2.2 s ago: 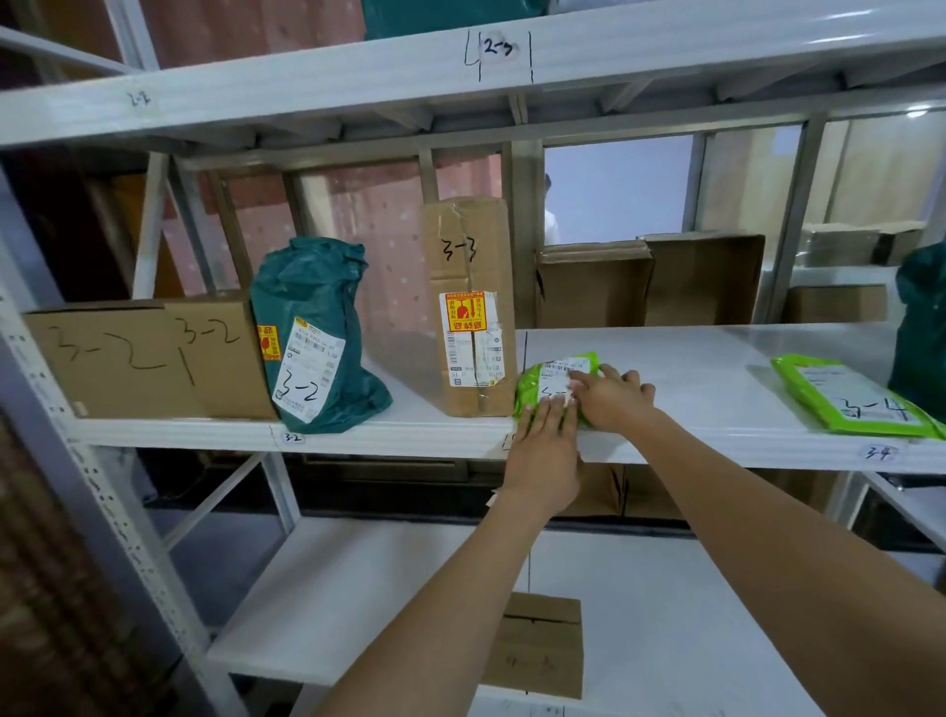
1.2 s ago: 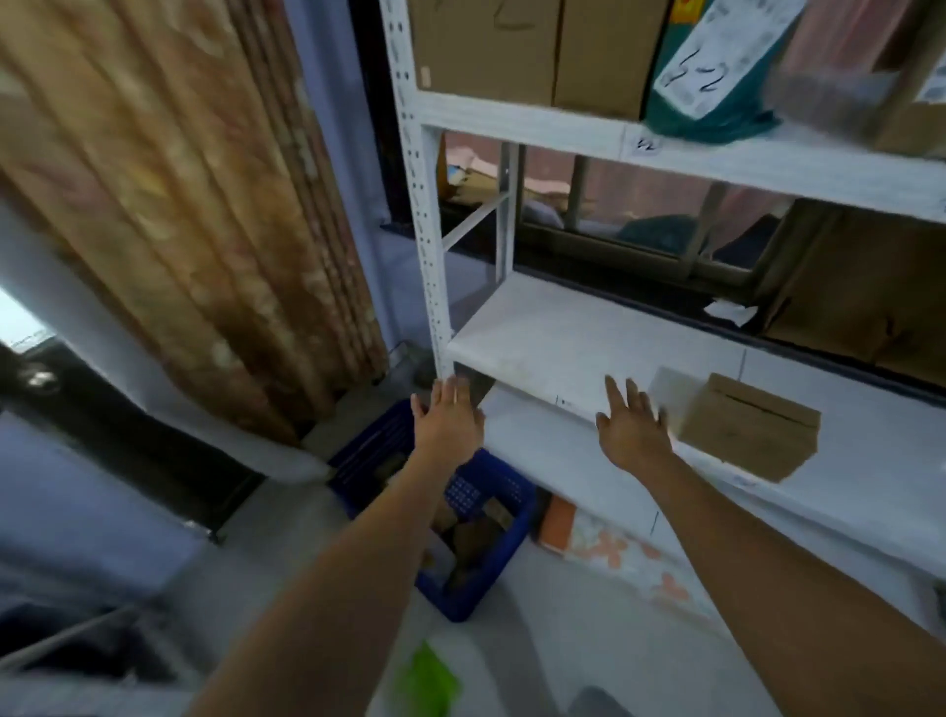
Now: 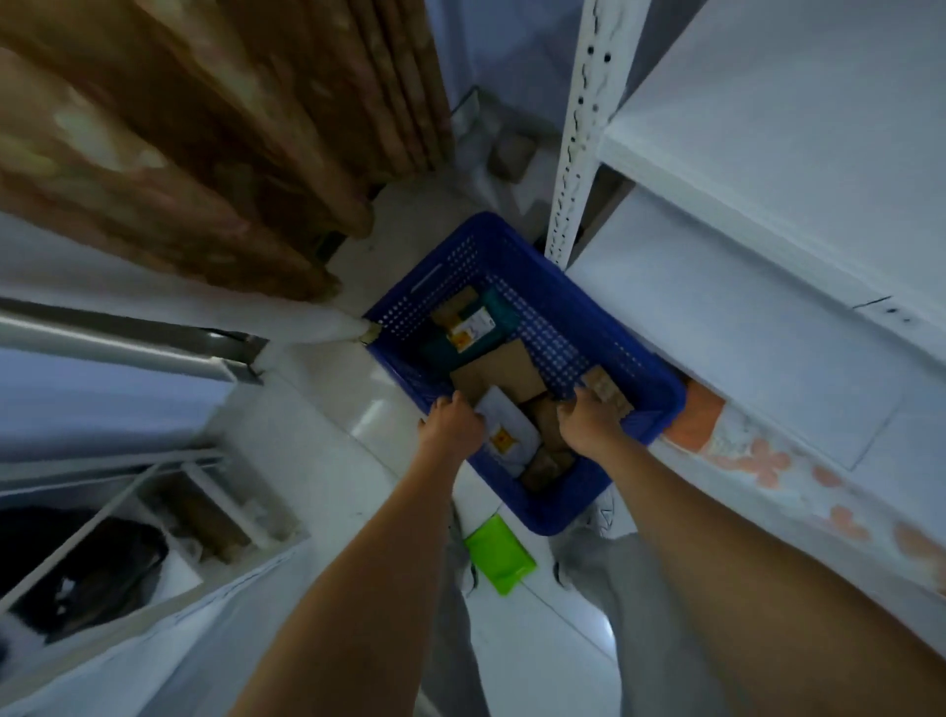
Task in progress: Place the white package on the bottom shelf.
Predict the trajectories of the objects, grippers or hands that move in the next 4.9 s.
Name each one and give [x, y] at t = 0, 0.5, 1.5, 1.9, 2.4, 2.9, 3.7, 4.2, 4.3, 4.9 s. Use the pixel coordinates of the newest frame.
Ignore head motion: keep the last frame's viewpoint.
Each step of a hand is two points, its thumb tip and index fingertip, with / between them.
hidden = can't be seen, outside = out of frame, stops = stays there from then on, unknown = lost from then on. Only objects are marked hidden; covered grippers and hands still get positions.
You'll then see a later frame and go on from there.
white package marked 4-2: [506, 432] [504, 432] [476, 362] [448, 302] [883, 99] hidden hidden hidden hidden outside
left hand: [475, 413]/[457, 398] [490, 402]/[479, 400] [419, 347]/[424, 385] [326, 342]/[305, 409] [451, 306]/[472, 460] unknown
right hand: [561, 403]/[580, 384] [520, 445]/[527, 448] [516, 412]/[550, 305] [527, 364]/[678, 123] unknown

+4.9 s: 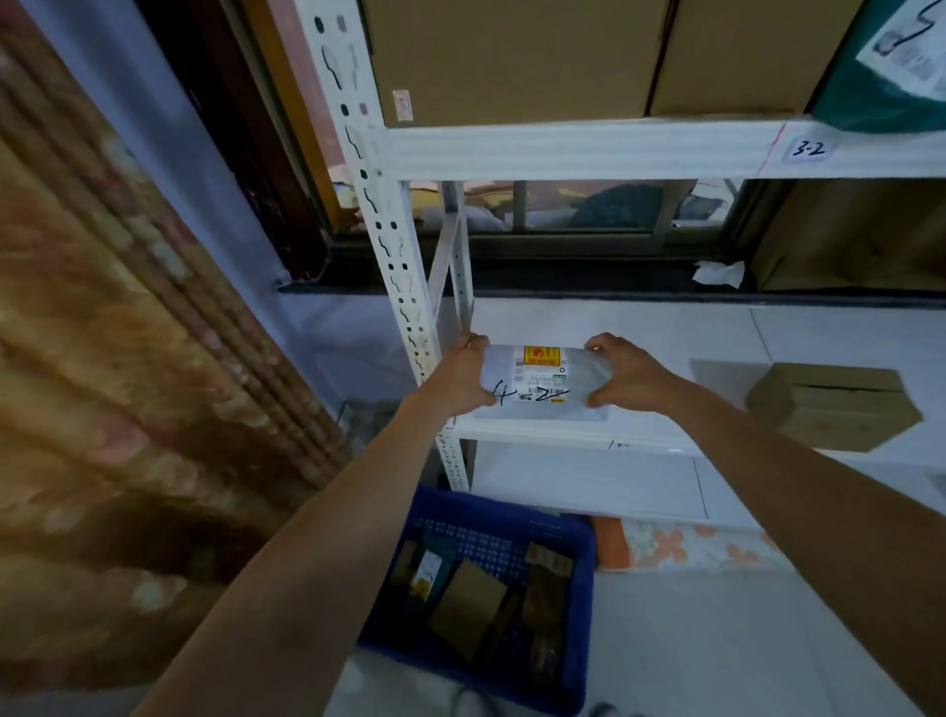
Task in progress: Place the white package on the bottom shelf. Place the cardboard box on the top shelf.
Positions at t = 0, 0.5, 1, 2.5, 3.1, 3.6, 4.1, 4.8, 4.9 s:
white package marked 4-2: [541, 380] [517, 392] [509, 395] hidden hidden [507, 405] stops
cardboard box marked 2-2: [544, 599] [544, 599] [544, 599] [544, 599] [539, 592] [522, 550] [668, 501] outside outside
left hand: [499, 406]/[484, 345] [469, 395]/[474, 369] [466, 405]/[468, 379] [522, 595]/[512, 591] [531, 599]/[515, 606] [495, 549]/[489, 535] [648, 470]/[619, 443] outside outside
right hand: [586, 409]/[587, 356] [545, 415]/[550, 379] [542, 415]/[541, 379] [548, 599]/[548, 607] [540, 605]/[542, 606] [537, 502]/[547, 515] [751, 466]/[727, 471] outside outside

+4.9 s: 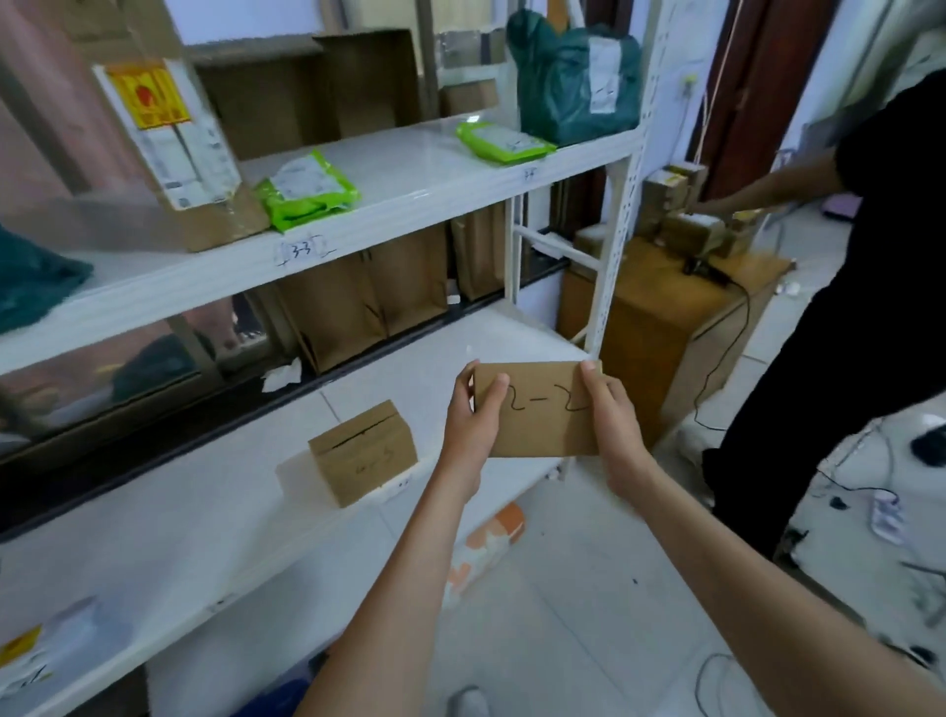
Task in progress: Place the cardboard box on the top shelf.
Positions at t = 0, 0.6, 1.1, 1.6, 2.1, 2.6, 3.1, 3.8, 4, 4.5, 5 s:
cardboard box marked 2-2: [535, 408] [557, 219] [555, 95] [433, 29] outside hidden hidden hidden hidden hidden hidden
left hand: [502, 369]/[482, 358] [529, 184]/[512, 175] [531, 42]/[503, 28] outside outside unknown
right hand: [590, 363]/[579, 375] [604, 175]/[594, 195] [606, 36]/[590, 58] outside outside unknown

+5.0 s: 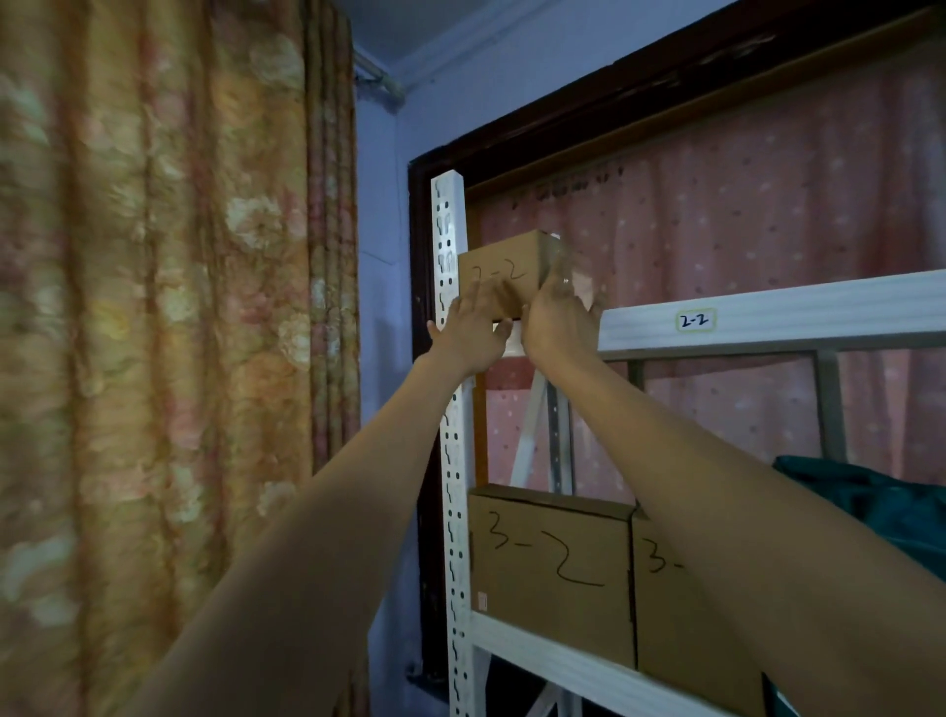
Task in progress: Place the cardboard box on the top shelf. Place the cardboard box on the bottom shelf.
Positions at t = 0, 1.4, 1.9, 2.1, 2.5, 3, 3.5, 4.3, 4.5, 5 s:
left hand: [508, 319]/[489, 276] outside/[357, 710] outside outside unknown
right hand: [533, 306]/[561, 254] outside/[400, 677] outside outside unknown

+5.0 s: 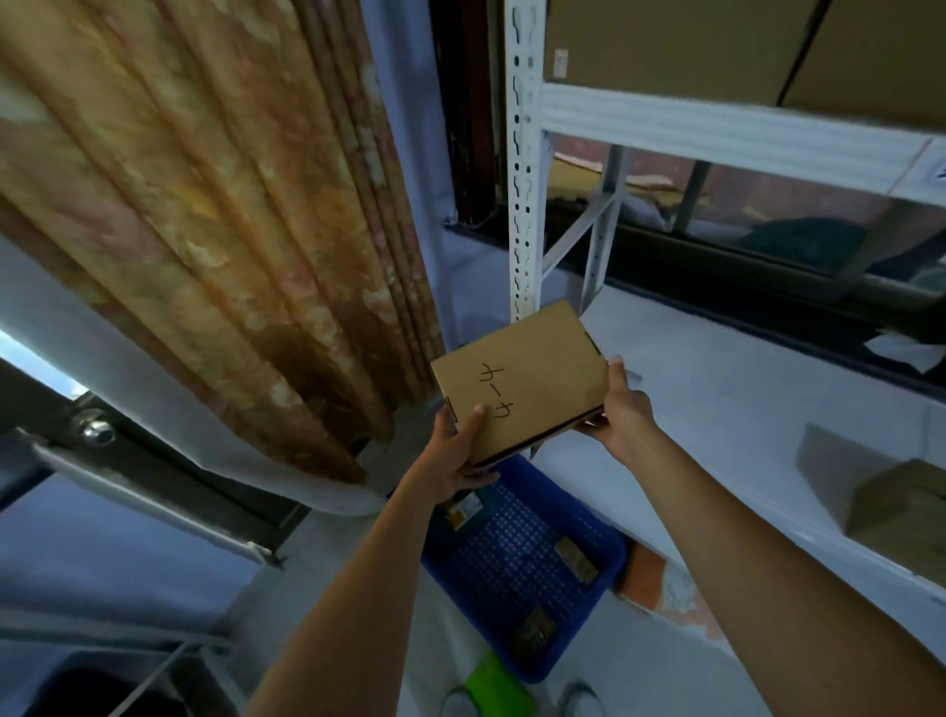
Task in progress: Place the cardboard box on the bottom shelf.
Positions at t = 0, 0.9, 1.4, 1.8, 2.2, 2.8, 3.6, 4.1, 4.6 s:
flat cardboard box marked 4-4: [522, 381] [552, 349] [614, 399] [609, 397] [623, 402] [923, 596] outside outside outside
left hand: [487, 410]/[465, 408] [507, 331]/[494, 346] [574, 346]/[555, 319] [571, 340]/[570, 315] [573, 335]/[573, 318] [913, 517]/[922, 465] outside outside outside
right hand: [612, 355]/[587, 380] [618, 339]/[632, 351] [670, 337]/[648, 356] [666, 377]/[657, 401] [684, 389]/[683, 406] outside outside outside outside

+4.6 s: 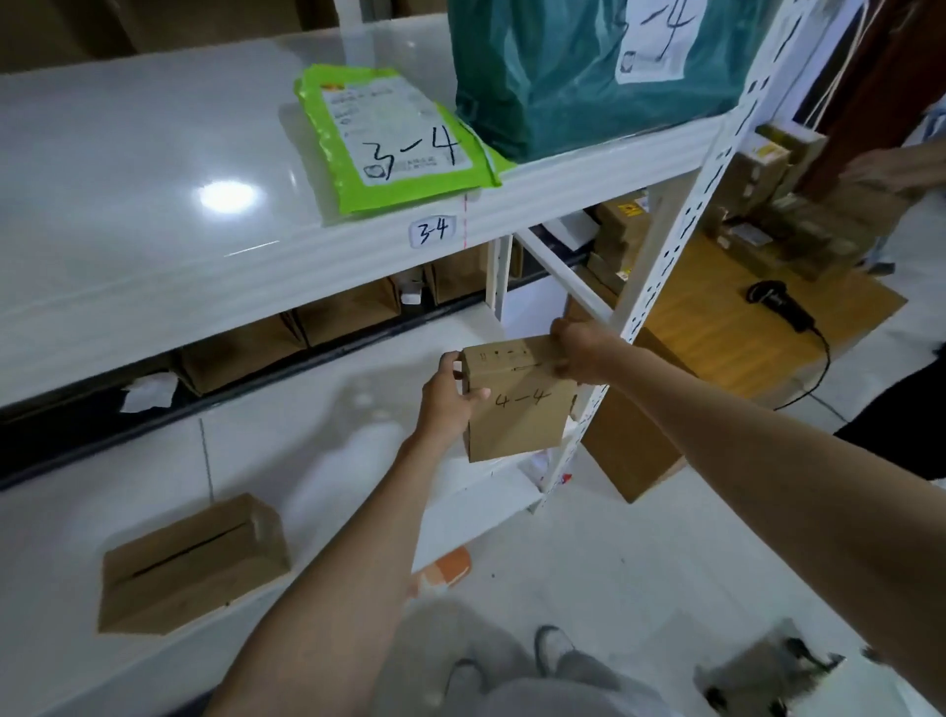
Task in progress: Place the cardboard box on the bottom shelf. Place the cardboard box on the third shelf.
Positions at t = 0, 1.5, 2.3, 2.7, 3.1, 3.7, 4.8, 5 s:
left hand: [487, 390]/[466, 360] [541, 395]/[520, 375] [536, 383]/[498, 367] [397, 448]/[360, 446] outside outside outside outside
right hand: [555, 371]/[557, 341] [575, 359]/[559, 351] [539, 394]/[531, 349] [442, 411]/[434, 372] [286, 652]/[276, 585] outside outside outside

